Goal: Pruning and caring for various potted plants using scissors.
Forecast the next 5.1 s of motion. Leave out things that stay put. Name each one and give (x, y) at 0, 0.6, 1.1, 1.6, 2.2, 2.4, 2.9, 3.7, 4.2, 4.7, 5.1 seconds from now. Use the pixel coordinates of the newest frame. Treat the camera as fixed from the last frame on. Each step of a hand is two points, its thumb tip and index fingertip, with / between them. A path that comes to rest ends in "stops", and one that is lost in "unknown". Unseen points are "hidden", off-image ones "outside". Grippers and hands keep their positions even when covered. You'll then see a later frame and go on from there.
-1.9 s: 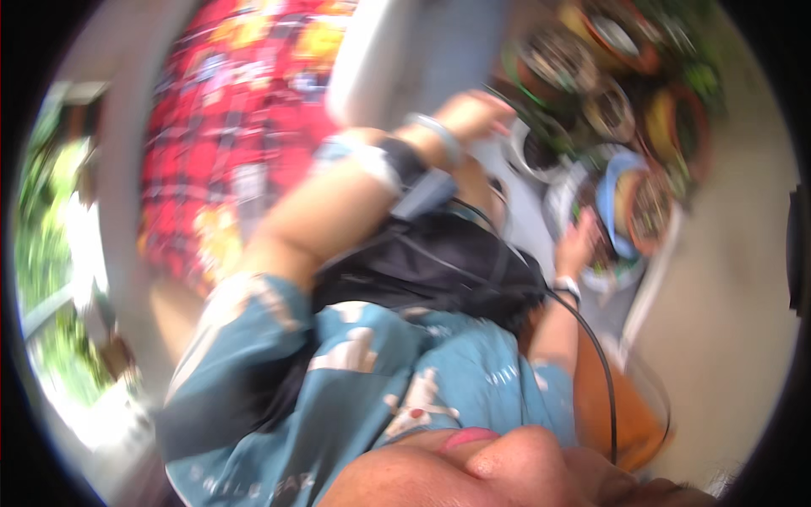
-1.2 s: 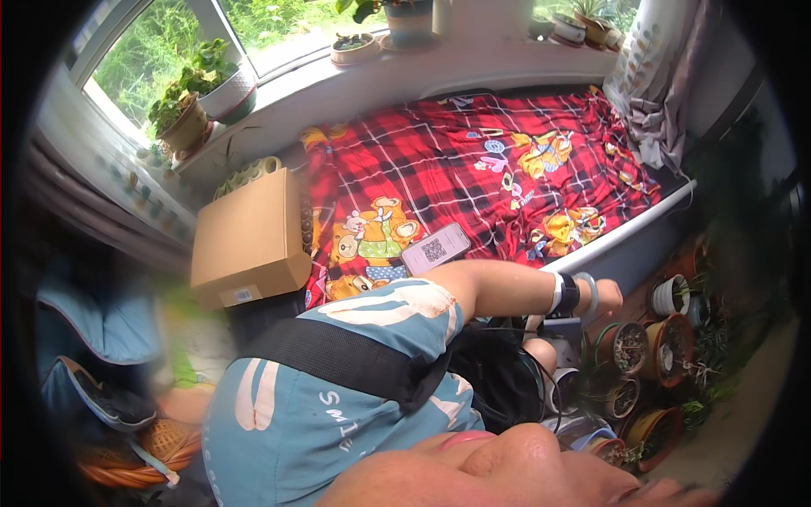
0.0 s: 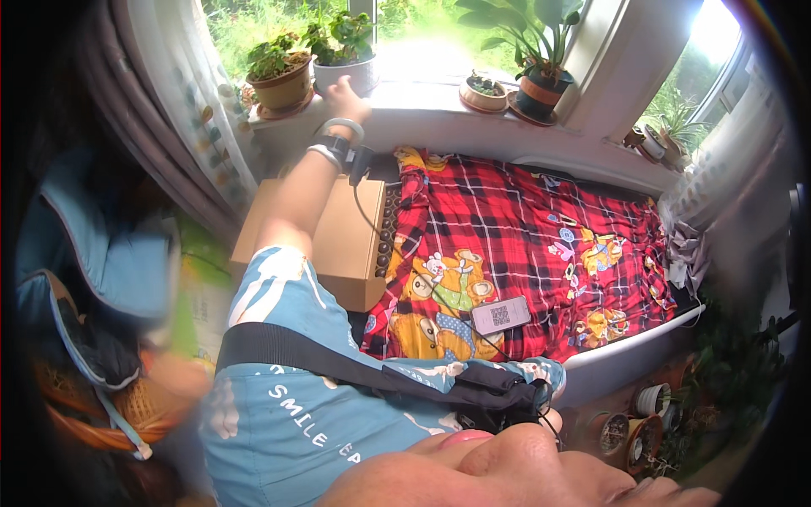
white pot with leafy green plant: (347, 68) (347, 69) (347, 72) (352, 68) (352, 79) (357, 78) (360, 86) (587, 221) (590, 477) outside outside
left hand: (367, 100)/(345, 79) (328, 84)/(315, 94) (329, 95)/(326, 92) (337, 66)/(343, 69) (335, 82)/(340, 85) (339, 82)/(340, 86) (345, 89)/(346, 95) (544, 202)/(550, 201) (583, 457)/(573, 460) (508, 500)/(507, 500) outside
right hand: (544, 473)/(551, 470) (538, 480)/(544, 477) (534, 482)/(542, 480) (551, 485)/(558, 483) (556, 492)/(564, 491) (557, 493)/(565, 492) outside outside outside outside outside

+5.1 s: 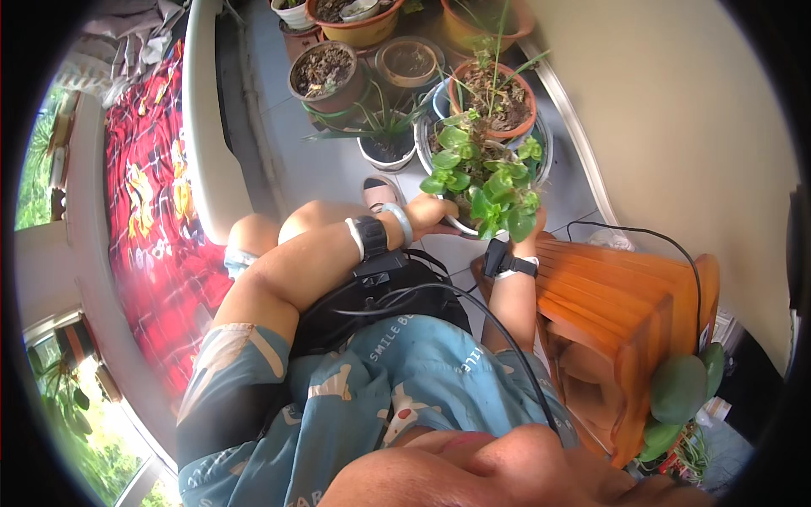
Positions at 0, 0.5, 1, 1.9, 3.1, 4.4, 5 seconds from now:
white pot with leafy green plant: (482, 188) (497, 188) (498, 190) (490, 195) stops
left hand: (462, 213)/(470, 204) (477, 214)/(484, 198) (477, 223)/(471, 194) (473, 142)/(462, 118) (470, 185)/(470, 145) (480, 159)/(482, 137) (484, 139)/(462, 107)
right hand: (524, 197)/(522, 194) (538, 204)/(536, 196) (543, 196)/(540, 182) (545, 201)/(539, 187) (543, 202)/(535, 187) (541, 195)/(532, 179) (546, 206)/(536, 189)

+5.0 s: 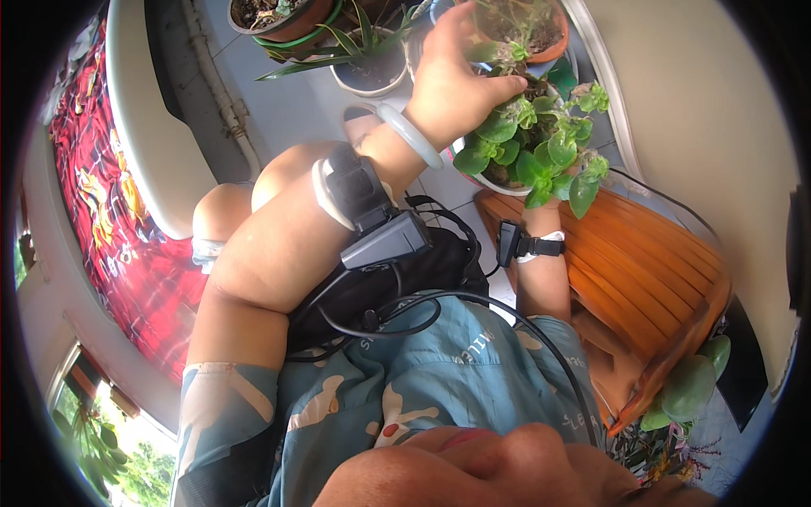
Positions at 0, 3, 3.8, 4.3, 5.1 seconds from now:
left hand: (512, 67)/(481, 23) (510, 66)/(496, 49) (476, 38)/(475, 28) (450, 60)/(446, 72) (434, 80)/(440, 83)

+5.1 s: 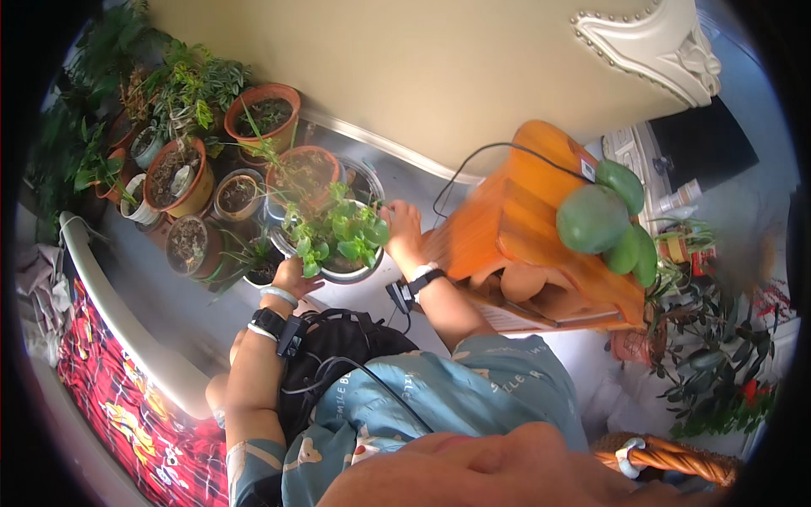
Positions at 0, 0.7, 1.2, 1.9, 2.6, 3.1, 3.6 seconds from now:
left hand: (301, 251)/(309, 250) (305, 249)/(317, 250) (304, 242)/(311, 247) (241, 207)/(236, 213) unknown
right hand: (384, 210)/(392, 207) (390, 194)/(397, 200) (406, 218)/(403, 214) (392, 227)/(386, 233) (395, 221)/(391, 237) (312, 256)/(319, 268) (343, 249)/(348, 261)

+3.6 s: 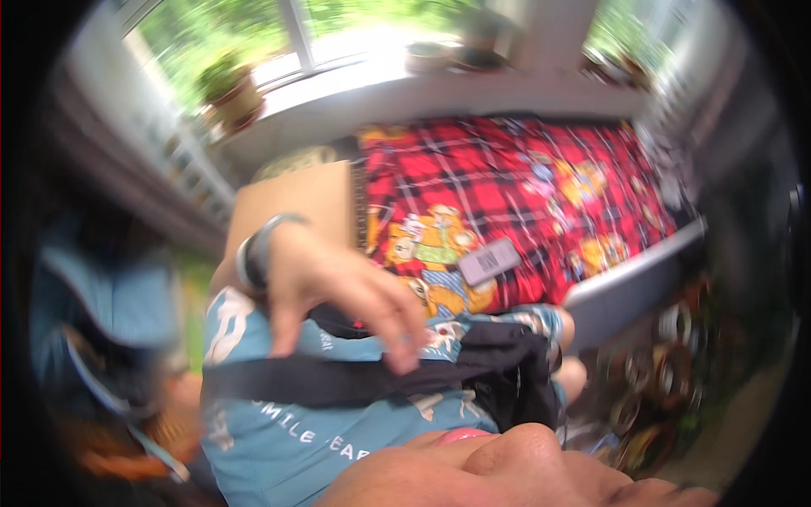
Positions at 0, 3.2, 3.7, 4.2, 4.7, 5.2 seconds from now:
tan pot with small leafy plant: (234, 96) (290, 71) (295, 72) hidden hidden hidden
left hand: (283, 365)/(392, 364) (308, 66)/(310, 76) (284, 73)/(287, 87) (336, 67)/(329, 69) (601, 262)/(614, 261) (577, 379)/(593, 378)

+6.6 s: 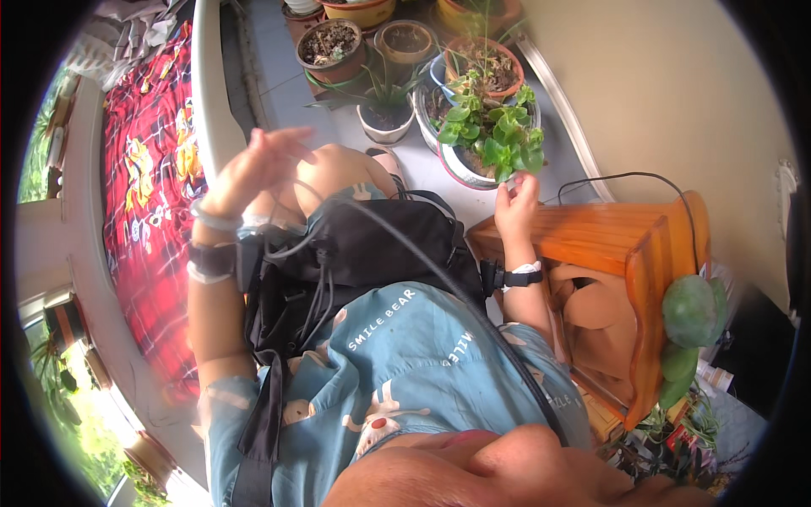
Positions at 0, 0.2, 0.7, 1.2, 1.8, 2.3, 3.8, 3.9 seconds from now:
left hand: (258, 125)/(311, 132) (191, 112)/(249, 99) (255, 146)/(271, 141) (246, 165)/(290, 167) (216, 170)/(255, 159) (216, 167)/(257, 159) (243, 146)/(281, 135) (243, 147)/(281, 134)
right hand: (503, 187)/(517, 176) (499, 189)/(513, 178) (502, 196)/(515, 182) (491, 199)/(499, 199) (487, 210)/(495, 207) (489, 210)/(496, 197) (490, 219)/(502, 230) (491, 221)/(505, 233)

